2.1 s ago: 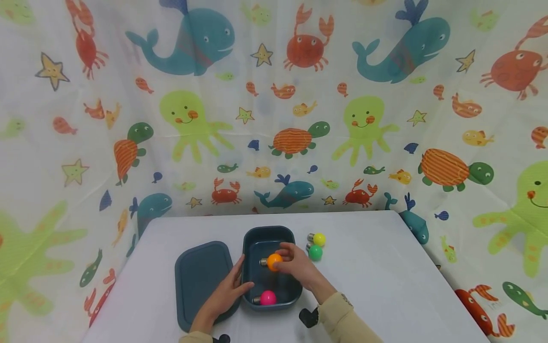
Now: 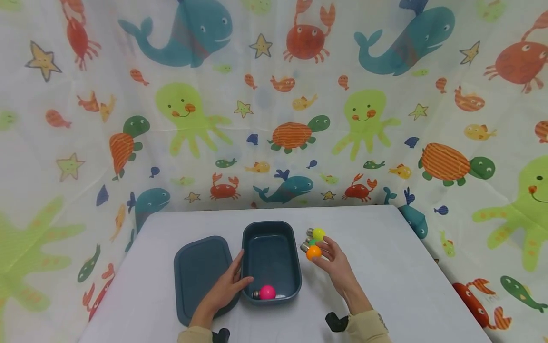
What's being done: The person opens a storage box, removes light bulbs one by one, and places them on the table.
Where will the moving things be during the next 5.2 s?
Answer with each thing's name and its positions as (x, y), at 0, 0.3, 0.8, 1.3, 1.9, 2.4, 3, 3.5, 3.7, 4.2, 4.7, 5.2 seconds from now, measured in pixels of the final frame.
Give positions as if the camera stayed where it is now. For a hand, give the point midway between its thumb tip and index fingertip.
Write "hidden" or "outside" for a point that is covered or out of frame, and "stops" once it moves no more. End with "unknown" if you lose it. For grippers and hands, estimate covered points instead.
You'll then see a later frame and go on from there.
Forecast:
right hand: (313, 247) (316, 252) (317, 255) (320, 253) (323, 250) (320, 240) (299, 232) (279, 239) (276, 242) (269, 249) (265, 256) (262, 262)

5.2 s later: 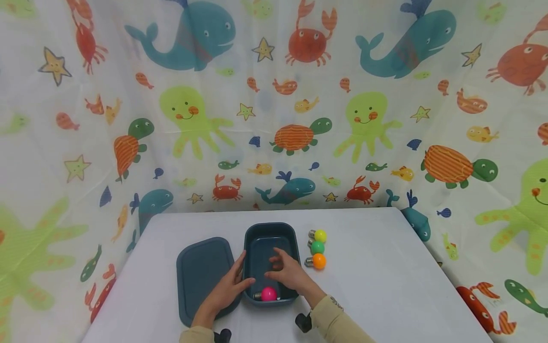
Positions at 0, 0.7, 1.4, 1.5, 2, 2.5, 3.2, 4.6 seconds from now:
pink light bulb: (267, 294) (267, 294) (267, 294) (267, 294) (266, 293) (267, 292) (272, 278) (296, 268)
right hand: (264, 263) (261, 273) (259, 281) (260, 281) (260, 284) (261, 281) (268, 265) (297, 254)

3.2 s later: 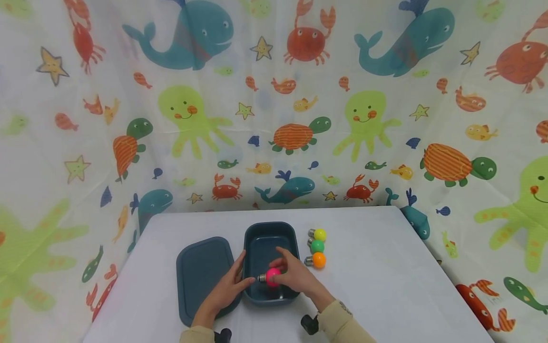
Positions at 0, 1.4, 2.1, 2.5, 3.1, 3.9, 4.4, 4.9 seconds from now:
pink light bulb: (271, 277) (296, 267) (312, 272) (320, 273) (326, 274) stops
right hand: (267, 264) (296, 253) (314, 260) (323, 261) (328, 263) stops

